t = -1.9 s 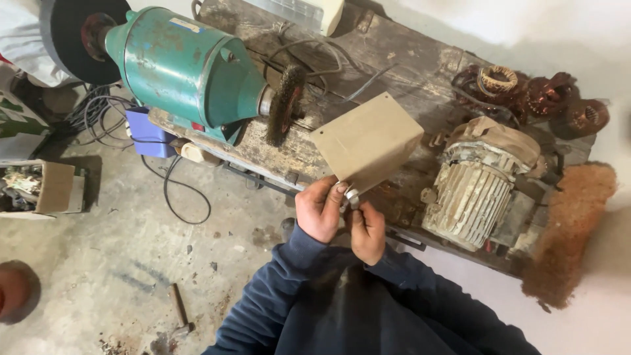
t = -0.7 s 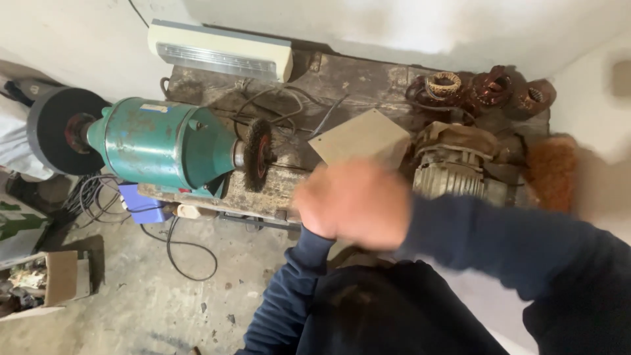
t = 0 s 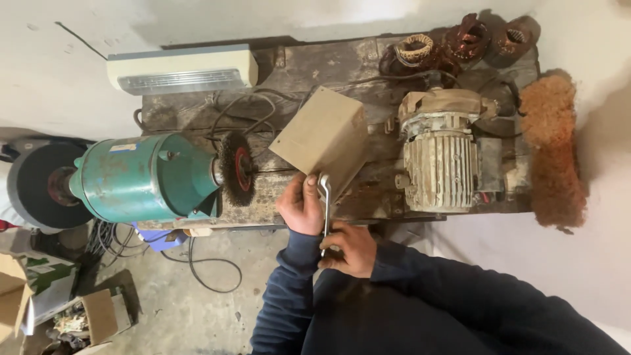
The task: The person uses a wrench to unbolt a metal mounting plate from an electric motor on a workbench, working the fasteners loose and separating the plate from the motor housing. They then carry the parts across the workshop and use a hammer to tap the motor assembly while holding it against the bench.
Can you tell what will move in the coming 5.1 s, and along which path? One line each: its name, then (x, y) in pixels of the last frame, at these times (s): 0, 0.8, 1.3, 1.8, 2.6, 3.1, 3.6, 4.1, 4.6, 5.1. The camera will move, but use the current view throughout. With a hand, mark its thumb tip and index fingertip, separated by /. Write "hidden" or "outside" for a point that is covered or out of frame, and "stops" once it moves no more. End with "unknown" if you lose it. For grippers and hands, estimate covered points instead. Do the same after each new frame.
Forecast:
beige bent metal mounting plate: (323, 141) (305, 128) (327, 141) (326, 143) (326, 138) (325, 135) (318, 147) stops
angled steel socket wrench: (326, 212) (307, 184) (312, 212) (343, 187) (325, 198) (359, 163) (382, 180) (409, 269) (376, 305) (357, 324)
small metal bolt: hidden hidden hidden hidden hidden hidden (300, 192) (315, 266) hidden hidden
left hand: (310, 176)/(311, 171) (302, 184)/(303, 186) (310, 176)/(310, 171) (311, 179)/(310, 174) (308, 173)/(307, 167) (309, 172)/(308, 168) (307, 190)/(309, 184) (322, 263)/(329, 261) (326, 289)/(331, 292) (338, 312)/(339, 314)
right hand: (320, 268)/(319, 245) (307, 149)/(306, 141) (273, 298)/(259, 292) (345, 215)/(347, 197) (335, 249)/(324, 243) (368, 183)/(366, 175) (382, 192)/(387, 178) (401, 268)/(408, 259) (379, 313)/(387, 303) (361, 336)/(363, 327)

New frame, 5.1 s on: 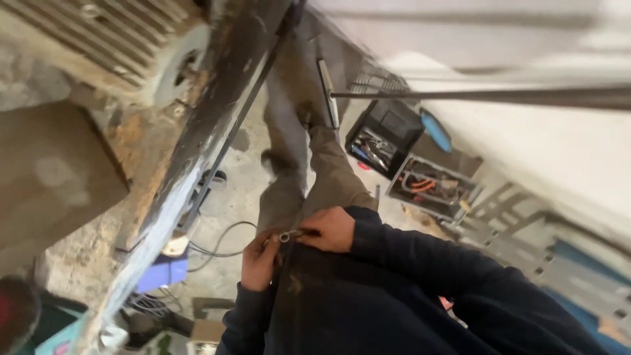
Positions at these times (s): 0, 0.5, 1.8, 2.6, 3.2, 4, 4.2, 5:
angled steel socket wrench: (294, 235) (316, 174) (316, 142) (341, 203) (305, 241) outside (193, 273) (240, 239)
flat open-end wrench: hidden hidden hidden (291, 190) (244, 258) outside outside hidden
left hand: (277, 236)/(284, 231) (273, 217)/(275, 217) (297, 152)/(296, 150) (330, 194)/(331, 187) (278, 340)/(280, 335) outside outside (283, 289)/(281, 281)
right hand: (305, 240)/(302, 229) (318, 178)/(318, 175) (313, 143)/(315, 141) (334, 200)/(335, 191) (300, 301)/(290, 299) outside (190, 293)/(201, 278) (246, 249)/(266, 229)

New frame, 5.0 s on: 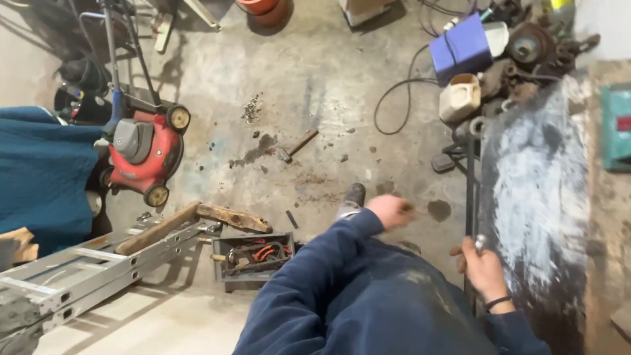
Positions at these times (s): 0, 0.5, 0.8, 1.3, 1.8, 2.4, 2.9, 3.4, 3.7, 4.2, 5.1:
beige bent metal mounting plate: outside outside outside outside outside outside (613, 311) (397, 149) (368, 147) (380, 147) (410, 102)
angled steel socket wrench: (479, 244) (446, 224) (430, 214) (419, 197) hidden hidden hidden hidden hidden hidden hidden
flat open-end wrench: hidden hidden hidden hidden (454, 227) (487, 232) (498, 208) (350, 154) (324, 144) (336, 135) (335, 128)
left hand: (415, 217)/(411, 209) (284, 149)/(274, 143) (387, 150)/(393, 152) (411, 213)/(418, 221) (451, 237)/(448, 240) (492, 247)/(488, 249) (507, 229)/(505, 213) (348, 164)/(348, 153) (318, 155)/(315, 125) (334, 143)/(335, 115) (340, 130)/(340, 100)
right hand: (470, 237)/(453, 255) (453, 292)/(461, 290) (422, 215)/(416, 217) (403, 208)/(413, 199) (516, 282)/(547, 290) outside outside (447, 164)/(464, 138) (411, 158)/(432, 142) (411, 196)/(415, 183) (444, 157)/(472, 120)

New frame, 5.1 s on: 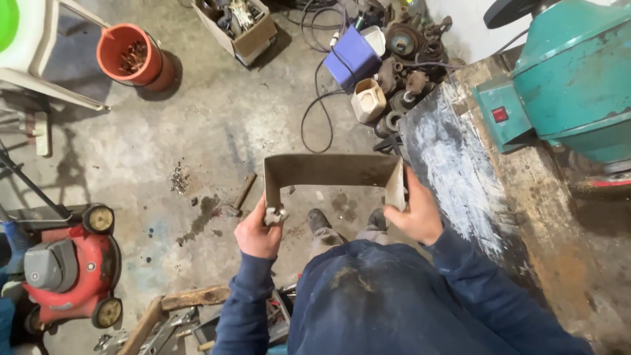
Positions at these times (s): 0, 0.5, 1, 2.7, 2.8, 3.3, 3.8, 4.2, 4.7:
beige bent metal mounting plate: (335, 173) (345, 188) (350, 162) (456, 46) (452, 53) (448, 66) hidden hidden hidden
angled steel socket wrench: hidden hidden hidden hidden hidden hidden hidden (194, 88) (141, 52)
flat open-end wrench: (274, 216) (240, 224) (256, 254) hidden hidden hidden hidden (238, 223) (161, 201)
left hand: (280, 214)/(267, 188) (250, 229)/(250, 225) (265, 255)/(266, 258) unknown
right hand: (385, 205)/(394, 162) (394, 208)/(388, 200) (382, 187)/(374, 185) (458, 64)/(465, 66) (458, 70)/(464, 72) (455, 86)/(463, 91) (328, 63)/(331, 60) (193, 90)/(193, 91) (143, 59)/(144, 57)

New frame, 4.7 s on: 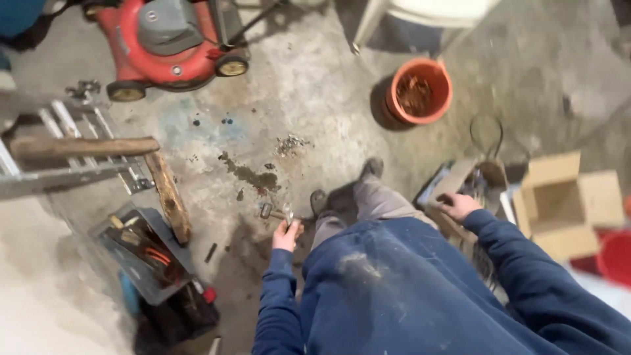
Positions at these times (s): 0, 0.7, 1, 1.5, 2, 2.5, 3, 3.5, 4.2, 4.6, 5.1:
angled steel socket wrench: (444, 200) outside outside outside (317, 13) (288, 31) (320, 115) (314, 146) (307, 179) (463, 212) (384, 253)
flat open-end wrench: (289, 221) (317, 167) (336, 144) (311, 166) (361, 146) (413, 164) (399, 212) (417, 106) (367, 150) (432, 125) (422, 176)
left hand: (296, 221)/(297, 221) (323, 165)/(325, 166) (340, 140)/(343, 139) (317, 161)/(317, 162) (366, 136)/(365, 136) (411, 153)/(412, 149) (399, 202)/(402, 198) (412, 109)/(406, 118) (368, 148)/(369, 146) (427, 127)/(428, 124) (420, 174)/(419, 170)
right hand: (438, 205)/(438, 197) (374, 6)/(369, 6) outside outside outside (294, 36)/(289, 40) (325, 119)/(320, 122) (291, 157)/(290, 160) (313, 176)/(312, 185) (462, 206)/(461, 208) (386, 251)/(384, 252)

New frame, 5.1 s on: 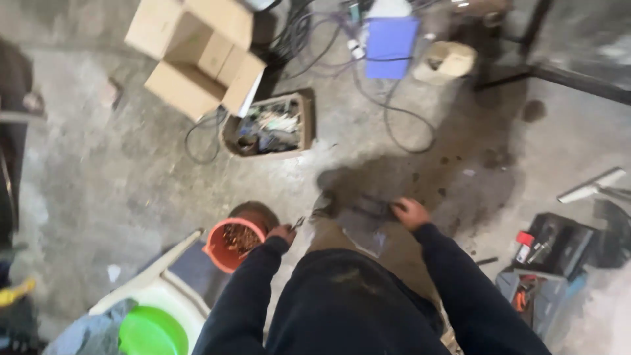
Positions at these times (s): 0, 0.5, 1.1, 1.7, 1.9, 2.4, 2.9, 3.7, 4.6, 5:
flat open-end wrench: (296, 225) (454, 165) outside outside outside outside outside stops
left hand: (297, 231)/(293, 228) (454, 174)/(449, 167) outside outside outside outside outside outside outside outside
right hand: (395, 209)/(395, 203) (503, 285)/(499, 284) outside outside outside outside outside outside outside outside

